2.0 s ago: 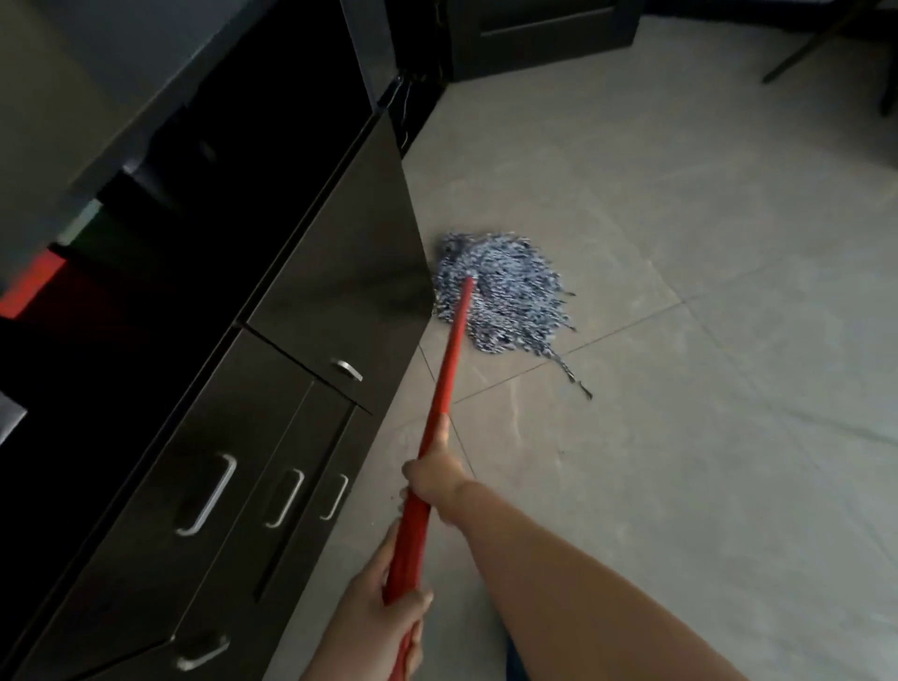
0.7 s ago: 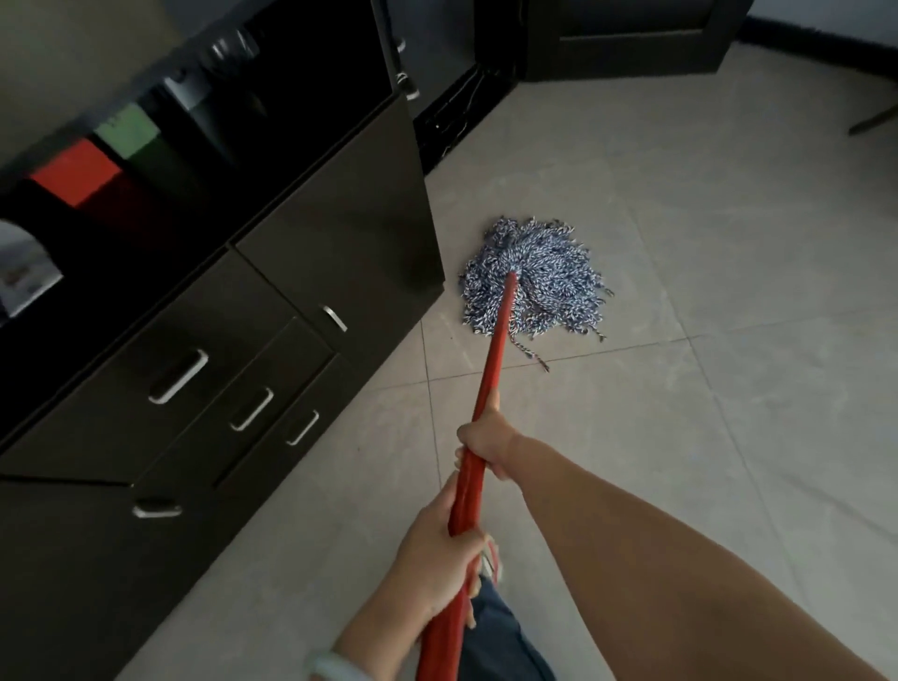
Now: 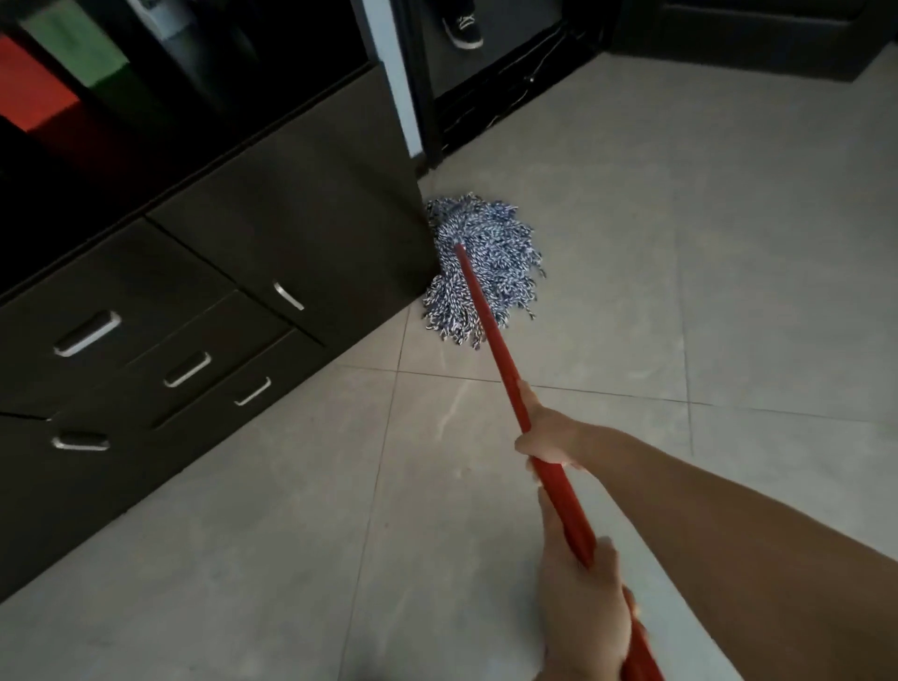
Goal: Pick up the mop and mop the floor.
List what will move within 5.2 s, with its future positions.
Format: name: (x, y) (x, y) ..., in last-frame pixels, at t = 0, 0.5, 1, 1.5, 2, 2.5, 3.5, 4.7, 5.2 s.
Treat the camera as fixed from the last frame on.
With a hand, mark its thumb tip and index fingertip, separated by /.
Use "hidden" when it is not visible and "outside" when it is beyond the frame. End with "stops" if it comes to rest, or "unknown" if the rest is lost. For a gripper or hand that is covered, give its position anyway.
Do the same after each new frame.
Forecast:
red-handled string mop: (507, 368) (513, 313) (509, 385) (500, 546) (382, 549) outside outside outside outside
left hand: (609, 542)/(557, 476) (600, 400)/(568, 369) (569, 557)/(528, 482) outside/(390, 627) outside outside outside outside outside
right hand: (525, 445)/(523, 379) (524, 361)/(513, 312) (508, 452)/(521, 388) (436, 580)/(501, 546) (307, 613)/(378, 561) outside outside outside outside

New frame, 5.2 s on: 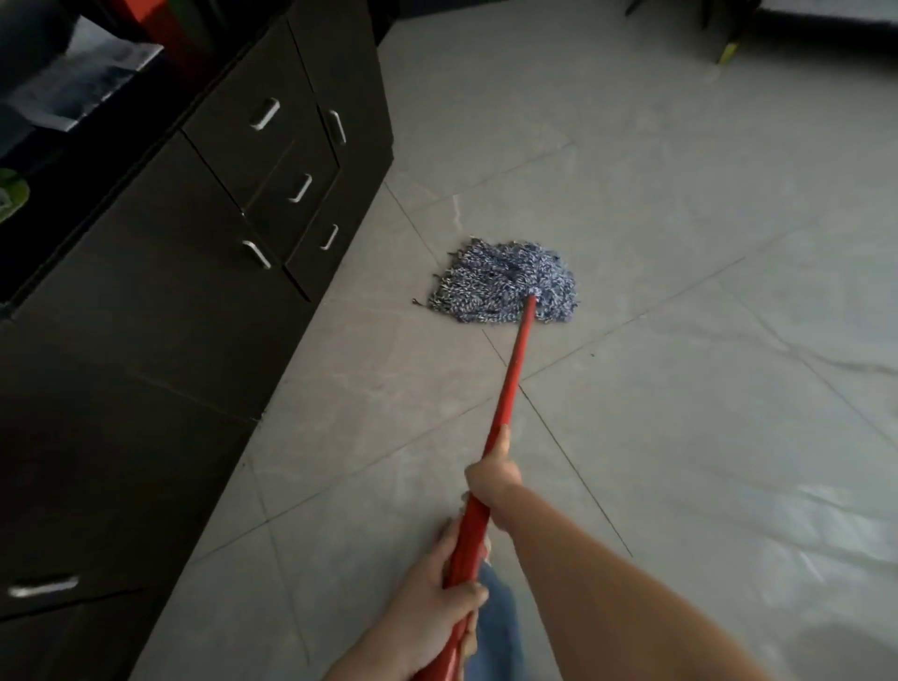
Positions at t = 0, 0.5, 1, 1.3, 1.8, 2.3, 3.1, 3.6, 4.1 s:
red-handled string mop: (509, 390) (467, 524) (171, 581) (319, 672) outside outside outside hidden hidden
left hand: (488, 601)/(493, 521) outside/(393, 664) outside outside outside outside unknown
right hand: (478, 478)/(509, 424) (412, 605)/(470, 542) (149, 669)/(216, 582) outside/(350, 652) outside outside outside unknown

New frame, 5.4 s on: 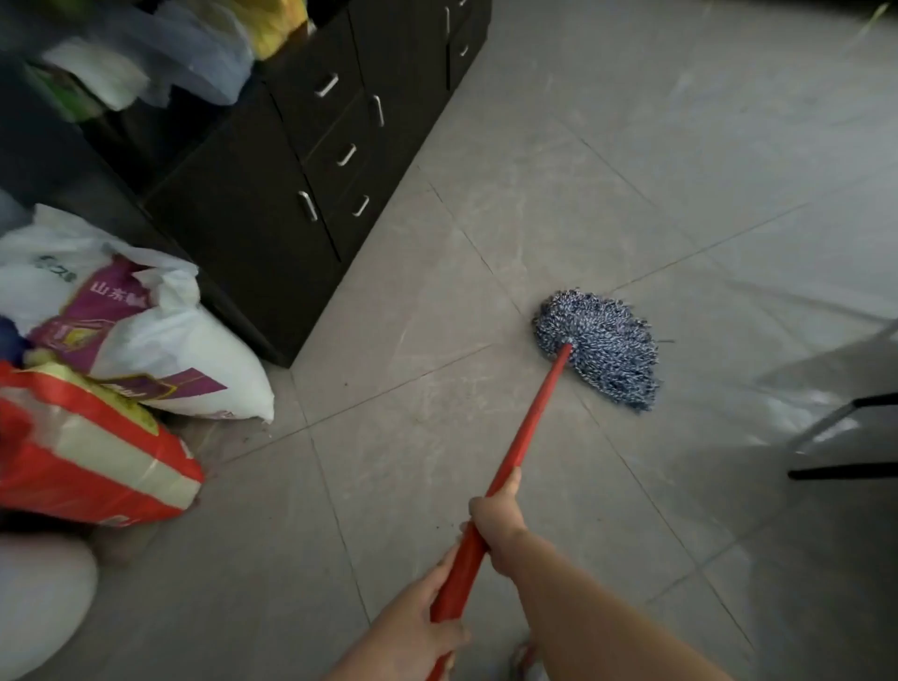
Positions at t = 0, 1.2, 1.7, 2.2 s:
red-handled string mop: (525, 435) outside outside outside
left hand: (470, 630)/(475, 531) outside outside outside
right hand: (479, 512)/(520, 466) outside outside outside

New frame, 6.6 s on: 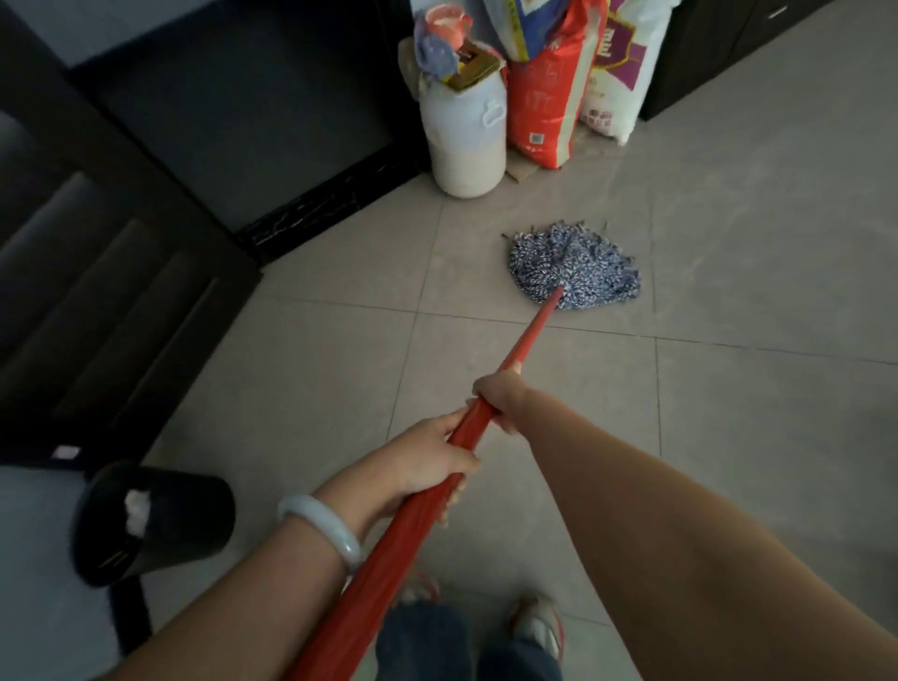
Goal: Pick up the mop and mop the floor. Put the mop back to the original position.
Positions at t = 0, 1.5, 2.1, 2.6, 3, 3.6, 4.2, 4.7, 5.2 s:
red-handled string mop: (519, 354) outside hidden hidden hidden hidden hidden hidden hidden
right hand: (480, 385)/(500, 368) outside unknown

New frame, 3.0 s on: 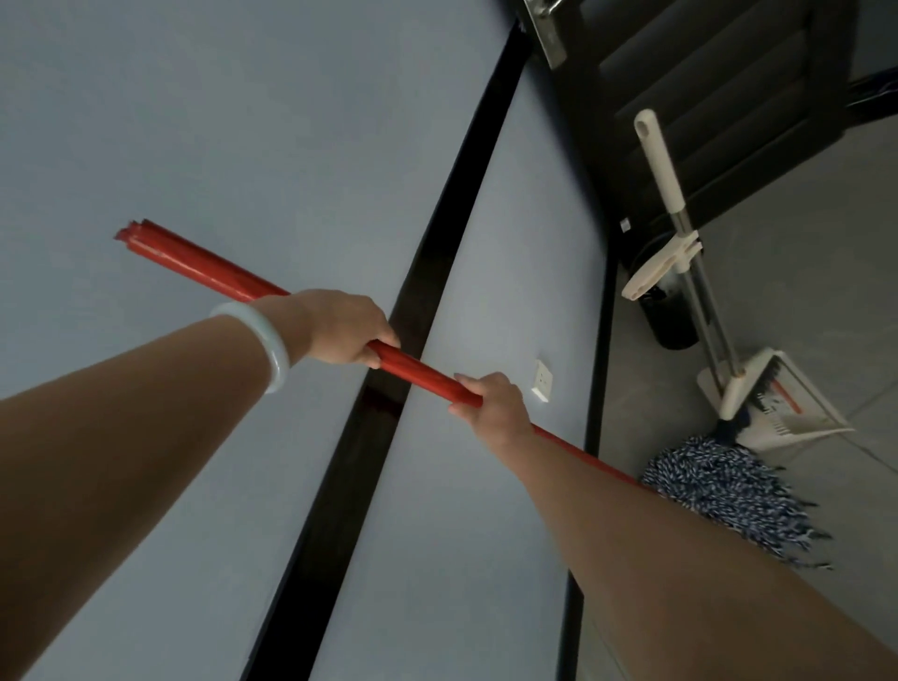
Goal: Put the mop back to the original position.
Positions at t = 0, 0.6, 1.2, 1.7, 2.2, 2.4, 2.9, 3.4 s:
red-handled string mop: (466, 397) (395, 388) (411, 370) (410, 359) (410, 367) (413, 371) stops
left hand: (383, 363)/(399, 351) (320, 363)/(347, 350) (365, 345)/(389, 332) (369, 324)/(361, 309) (369, 338)/(380, 312) (381, 341)/(391, 316) (433, 339)/(418, 319) (628, 277)/(605, 257)
right hand: (450, 402)/(461, 370) (396, 402)/(401, 387) (426, 387)/(428, 379) (429, 376)/(436, 357) (441, 378)/(453, 351) (445, 380)/(457, 350) (463, 361)/(481, 336) (760, 260)/(784, 236)

